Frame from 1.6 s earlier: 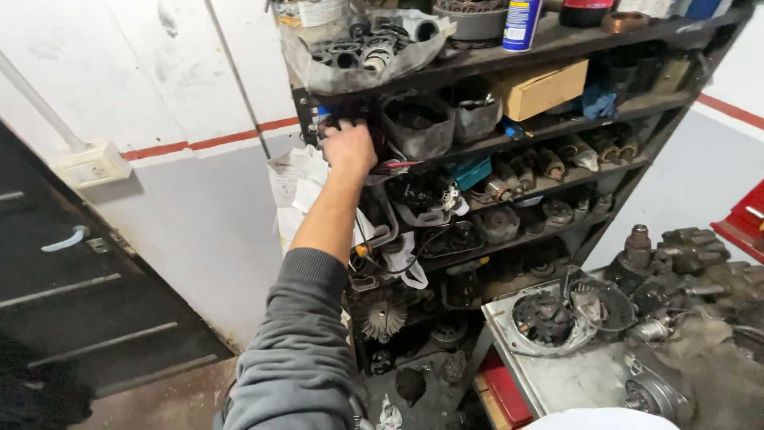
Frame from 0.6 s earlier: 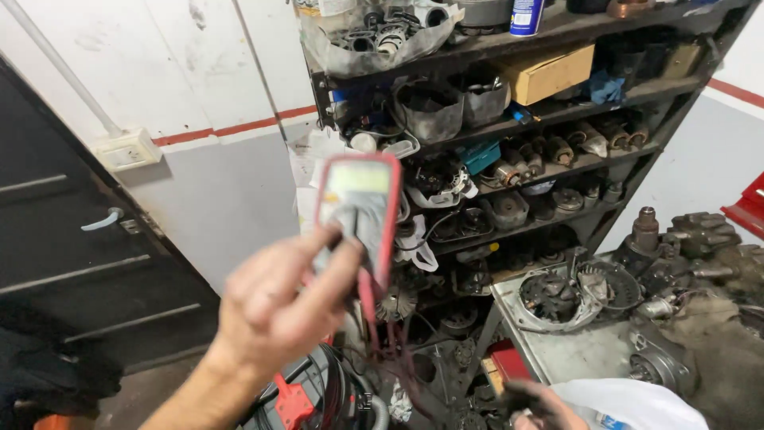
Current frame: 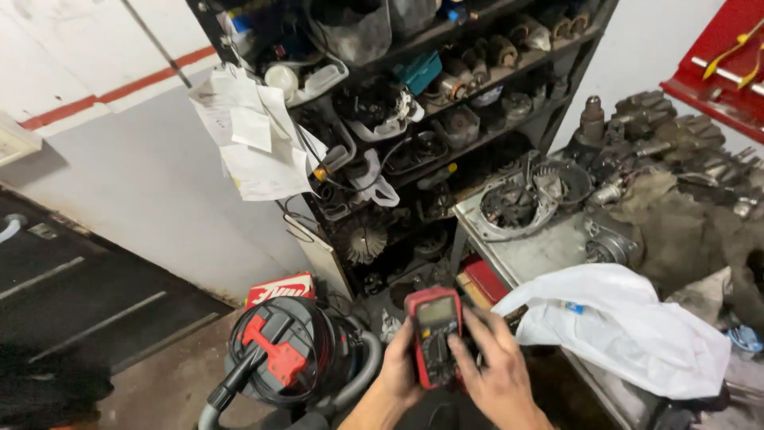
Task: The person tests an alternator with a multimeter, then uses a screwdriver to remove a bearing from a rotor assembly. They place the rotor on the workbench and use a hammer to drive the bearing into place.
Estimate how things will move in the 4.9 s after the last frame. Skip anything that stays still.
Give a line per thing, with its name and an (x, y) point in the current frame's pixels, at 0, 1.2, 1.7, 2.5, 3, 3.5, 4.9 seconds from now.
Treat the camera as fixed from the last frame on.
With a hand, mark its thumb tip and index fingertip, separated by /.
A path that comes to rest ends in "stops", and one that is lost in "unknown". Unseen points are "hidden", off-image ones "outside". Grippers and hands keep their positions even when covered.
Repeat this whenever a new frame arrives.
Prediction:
red multimeter: (437, 337) (378, 280) (495, 358) outside outside outside outside
left hand: (409, 322)/(446, 313) (390, 290)/(383, 257) unknown
right hand: (454, 346)/(465, 319) outside outside outside outside outside outside

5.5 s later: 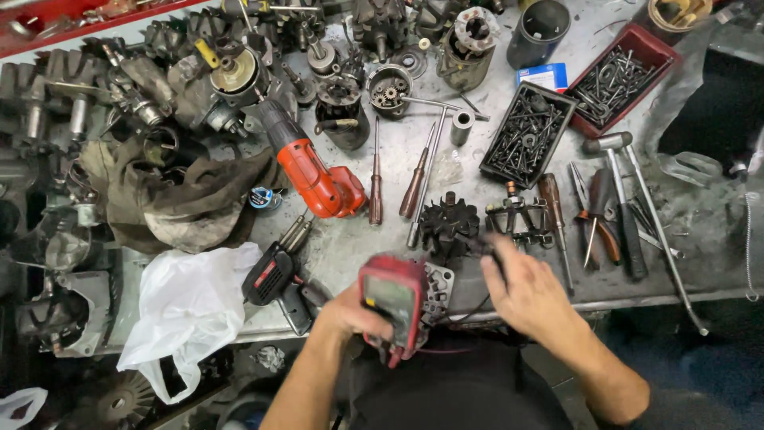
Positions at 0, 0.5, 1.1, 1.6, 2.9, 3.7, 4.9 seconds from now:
red multimeter: (389, 307) (422, 231) (425, 222) (427, 220) (418, 302) (354, 250) (353, 252)
red test probe: hidden hidden hidden hidden hidden (460, 283) (416, 265)
black test probe: (495, 260) (495, 228) (490, 223) (487, 222) (474, 266) (498, 259) (477, 271)
left hand: (380, 330)/(409, 280) (408, 246)/(440, 227) (416, 230)/(443, 225) (422, 227)/(443, 222) (412, 312)/(430, 276) (355, 241)/(349, 238) (421, 262)/(418, 262)
right hand: (480, 266)/(485, 244) (492, 225)/(498, 211) (485, 227)/(491, 209) (485, 224)/(490, 210) (462, 269)/(459, 254) (483, 268)/(482, 266) (467, 268)/(472, 256)

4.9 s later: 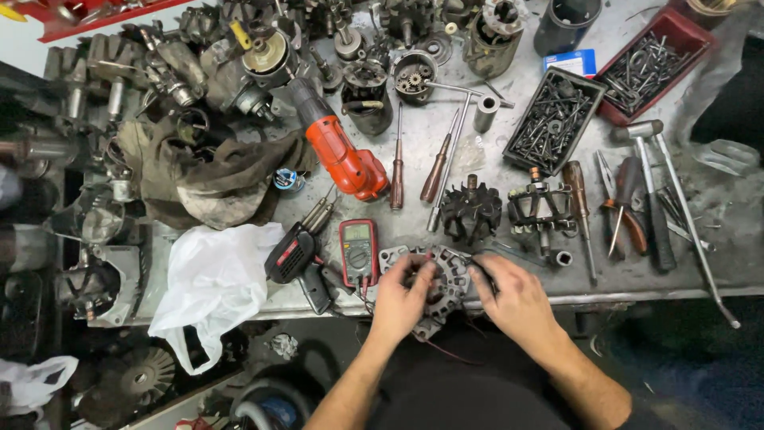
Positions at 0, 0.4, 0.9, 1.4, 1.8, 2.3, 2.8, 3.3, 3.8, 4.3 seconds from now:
red test probe: (423, 268) (419, 273) (415, 279) hidden hidden hidden hidden hidden (401, 290) (398, 290)
black test probe: (483, 275) (480, 280) (461, 282) (464, 283) (468, 280) (469, 279) (474, 281) (474, 281) (447, 301) (448, 299)
left hand: (428, 265)/(425, 265) (379, 260)/(386, 260) (437, 279)/(435, 276) (382, 267)/(377, 264) (356, 253)/(349, 270) (362, 253)/(354, 267) (364, 265)/(349, 257) (366, 260)/(352, 254) (404, 288)/(413, 283) (409, 287)/(410, 290)
right hand: (473, 271)/(479, 259) (464, 278)/(470, 264) (452, 284)/(455, 265) (453, 289)/(455, 272) (454, 283)/(463, 268) (455, 283)/(463, 267) (459, 286)/(465, 269) (460, 288)/(464, 270) (435, 307)/(436, 288) (441, 308)/(440, 287)

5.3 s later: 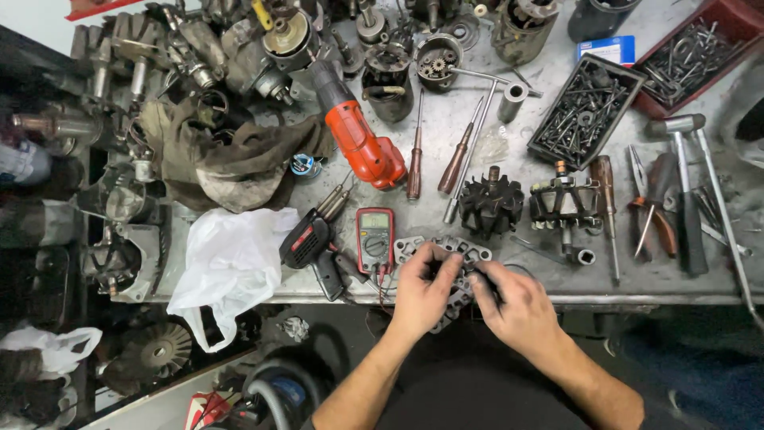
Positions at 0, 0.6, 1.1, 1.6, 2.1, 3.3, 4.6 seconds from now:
red multimeter: (375, 240) (375, 240) (375, 240) (375, 240) (375, 240) (384, 235) (383, 257)
red test probe: (437, 264) (477, 196) (484, 193) (482, 193) (483, 201) hidden (409, 312)
black test probe: (486, 282) (534, 210) (530, 208) (528, 207) (523, 211) (486, 255) (405, 369)
left hand: (457, 258)/(451, 266) (485, 195)/(480, 185) (494, 194)/(485, 191) (492, 195)/(484, 191) (499, 200)/(493, 193) (387, 241)/(379, 257) (398, 275)/(364, 263)
right hand: (473, 282)/(480, 267) (530, 209)/(536, 192) (528, 209)/(530, 192) (525, 208)/(526, 192) (519, 209)/(520, 191) (473, 259)/(476, 240) (367, 398)/(358, 336)

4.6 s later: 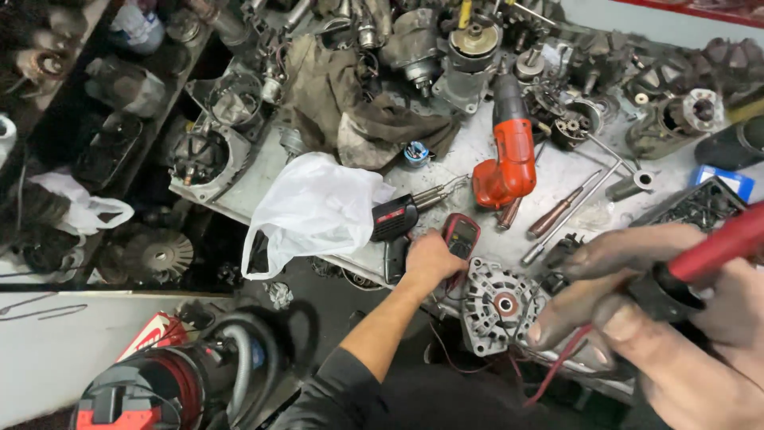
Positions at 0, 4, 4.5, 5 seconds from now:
red multimeter: (457, 245) outside outside outside
left hand: (465, 266)/(437, 242) outside outside outside

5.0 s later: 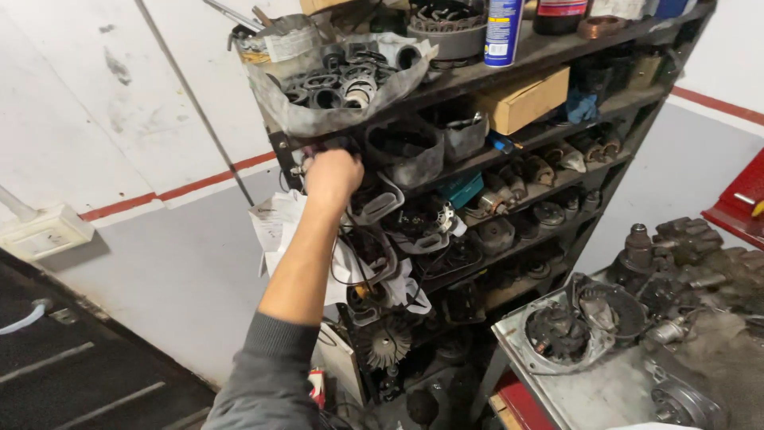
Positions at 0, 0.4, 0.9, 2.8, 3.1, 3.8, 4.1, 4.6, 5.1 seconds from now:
dark grey multimeter: hidden (569, 424) outside hidden outside outside outside outside outside
left hand: (357, 159)/(339, 164) outside/(584, 392) outside unknown
right hand: (687, 412)/(701, 362) outside outside outside outside outside outside outside outside

